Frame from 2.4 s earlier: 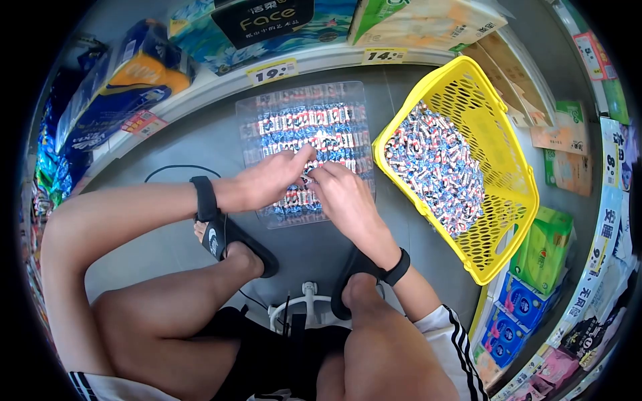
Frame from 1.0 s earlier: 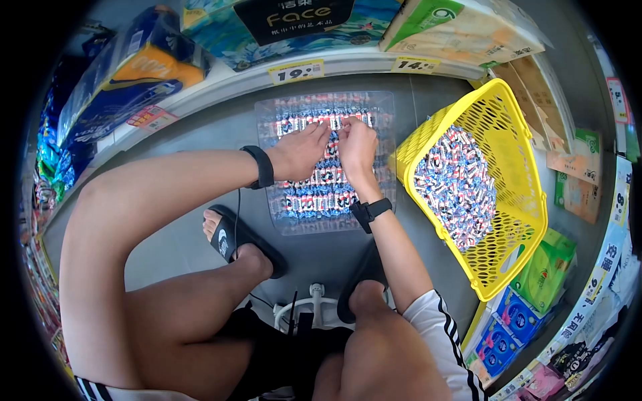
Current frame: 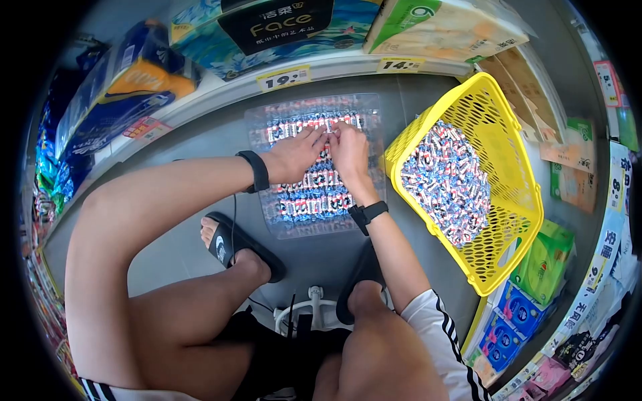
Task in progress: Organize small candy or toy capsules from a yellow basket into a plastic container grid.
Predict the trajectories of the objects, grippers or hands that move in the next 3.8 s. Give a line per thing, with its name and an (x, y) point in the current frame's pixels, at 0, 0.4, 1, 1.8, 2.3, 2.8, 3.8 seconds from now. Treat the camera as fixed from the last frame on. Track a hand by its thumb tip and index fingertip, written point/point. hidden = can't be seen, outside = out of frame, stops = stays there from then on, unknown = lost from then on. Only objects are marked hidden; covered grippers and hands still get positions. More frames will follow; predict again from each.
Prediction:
left hand: (298, 163)/(323, 130) (302, 164)/(322, 137) (314, 184)/(322, 172) (445, 223)/(455, 219) (448, 178)/(447, 171) (418, 171)/(420, 165) (440, 168)/(443, 167)
right hand: (334, 132)/(336, 125) (334, 132)/(335, 127) (342, 167)/(344, 167) (491, 230)/(491, 228) (495, 179)/(492, 175) (440, 178)/(429, 165) (459, 170)/(454, 163)

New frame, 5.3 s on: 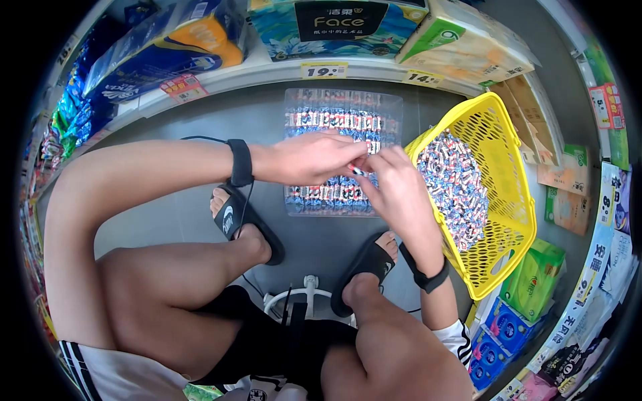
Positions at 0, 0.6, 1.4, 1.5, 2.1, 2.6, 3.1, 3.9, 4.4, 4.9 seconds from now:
blue and white wrapped candy: (358, 171) (349, 142) (360, 120) (360, 119) (361, 121) hidden hidden hidden hidden hidden
left hand: (352, 170)/(356, 157) (330, 130)/(342, 115) (317, 140)/(348, 119) (318, 141)/(351, 121) (320, 143)/(351, 122) (326, 153)/(344, 135) (350, 186)/(362, 175) (419, 187)/(434, 177) (451, 171)/(450, 167) (449, 172)/(450, 171)
right hand: (363, 178)/(367, 164) (344, 144)/(351, 142) (360, 123)/(366, 118) (360, 122)/(365, 116) (359, 125)/(364, 118) (351, 147)/(351, 123) (385, 181)/(371, 149) (461, 192)/(460, 174) (470, 187)/(469, 177) (458, 181)/(457, 169)

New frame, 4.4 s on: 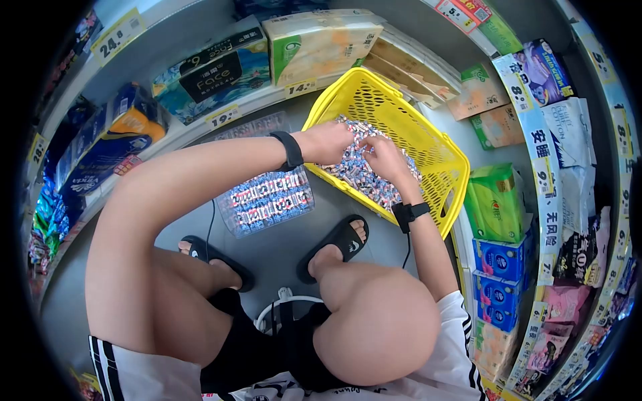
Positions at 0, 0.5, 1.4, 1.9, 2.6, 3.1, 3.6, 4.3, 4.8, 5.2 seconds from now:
blue and white wrapped candy: hidden hidden (363, 142) (339, 144) (255, 170) (254, 157) (271, 140) stops
left hand: (334, 145)/(335, 143) (350, 149)/(353, 149) (346, 142)/(352, 141) (325, 148)/(333, 140) (251, 172)/(251, 162) (237, 164)/(244, 149) (241, 167)/(259, 143) (241, 170)/(262, 149) stops
right hand: (366, 150)/(363, 144) (365, 153)/(361, 144) (364, 143)/(361, 139) (345, 145)/(343, 140) (262, 171)/(260, 163) (253, 161)/(256, 152) (271, 149)/(272, 139) stops

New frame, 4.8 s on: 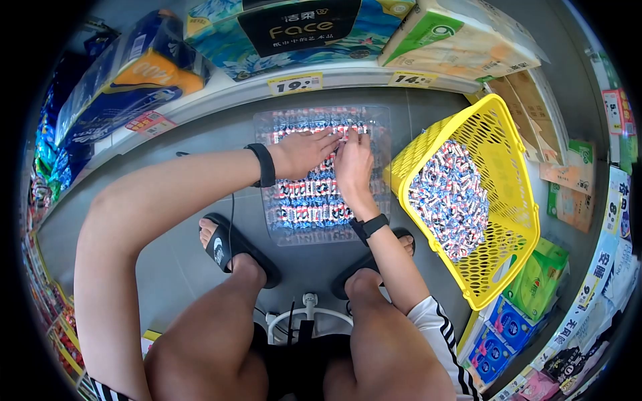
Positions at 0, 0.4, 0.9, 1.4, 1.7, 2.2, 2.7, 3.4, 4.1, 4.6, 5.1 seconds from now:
blue and white wrapped candy: hidden hidden hidden hidden hidden hidden hidden (457, 188) (470, 208) (465, 225) (448, 229)
left hand: (304, 159)/(337, 139) (306, 161)/(337, 139) (313, 197)/(327, 184) (368, 255)/(387, 243) (426, 251)/(440, 242) (456, 218)/(463, 210) (449, 199)/(453, 195) (439, 194)/(443, 187) (448, 209)/(453, 209) (448, 222)/(460, 211) (431, 234)/(448, 219)
right hand: (346, 142)/(351, 127) (346, 145)/(354, 128) (345, 185)/(342, 173) (410, 244)/(411, 235) (462, 249)/(466, 228) (484, 231)/(487, 218) (478, 209)/(473, 197) (458, 206)/(448, 191) (470, 220)/(465, 217) (471, 237)/(463, 230) (456, 246)/(452, 235)

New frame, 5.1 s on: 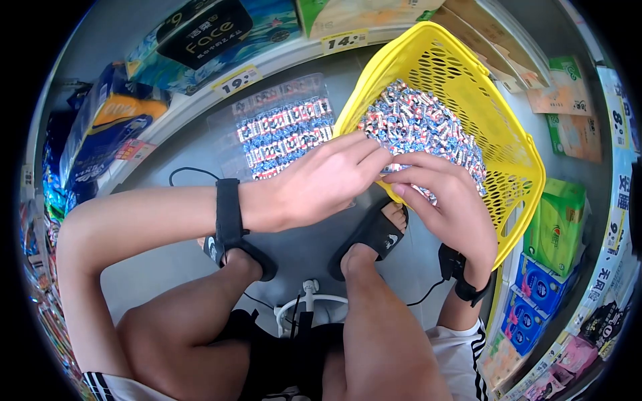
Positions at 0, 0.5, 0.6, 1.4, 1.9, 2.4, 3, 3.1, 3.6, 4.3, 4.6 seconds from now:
yellow plastic basket: (440, 146) (440, 146) (440, 146) (440, 146) (440, 146) (440, 146) (440, 146) (440, 146) (440, 146) (447, 142) (454, 141)
blue and white wrapped candy: (389, 168) (293, 179) (283, 175) (282, 147) (299, 113) (301, 112) (301, 109) hidden hidden hidden hidden
left hand: (372, 179)/(386, 157) (278, 179)/(285, 168) (270, 179)/(275, 168) (268, 144)/(278, 133) (262, 136)/(283, 110) (267, 140)/(291, 112) (276, 139)/(294, 114) (274, 140)/(290, 118) (311, 147)/(313, 139) (351, 119)/(352, 94) (365, 94)/(369, 71)
right hand: (403, 185)/(395, 174) (307, 191)/(302, 174) (302, 190)/(298, 177) (286, 152)/(290, 144) (303, 118)/(306, 118) (305, 118)/(308, 118) (302, 127)/(306, 113) (298, 135)/(301, 112) (331, 179)/(330, 140) (405, 200)/(403, 181) (412, 185)/(410, 171)

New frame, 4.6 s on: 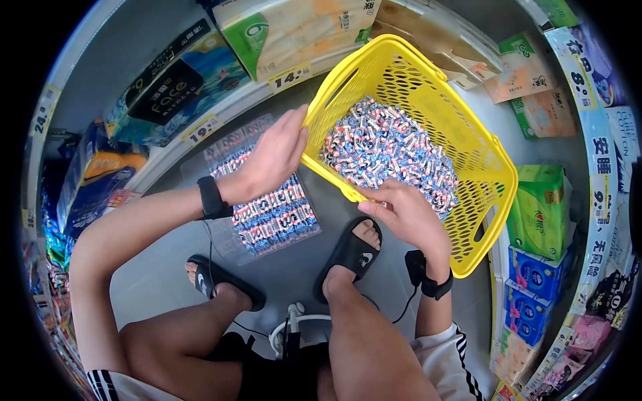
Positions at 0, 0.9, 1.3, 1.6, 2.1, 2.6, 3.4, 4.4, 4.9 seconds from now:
blue and white wrapped candy: hidden hidden hidden hidden hidden hidden hidden (417, 143) (311, 174)
left hand: (305, 129)/(307, 107) (311, 102)/(313, 86) (310, 96)/(309, 85) (322, 101)/(311, 62) (386, 149)/(380, 144) (393, 135)/(392, 128) (388, 141)/(391, 135) (395, 137)/(401, 139) (296, 182)/(296, 168)
right hand: (361, 205)/(362, 192) (380, 202)/(385, 193) (371, 201)/(375, 188) (372, 203)/(374, 185) (406, 191)/(413, 165) (406, 161)/(407, 148) (384, 152)/(391, 148) (401, 149)/(404, 141) (316, 178)/(324, 164)

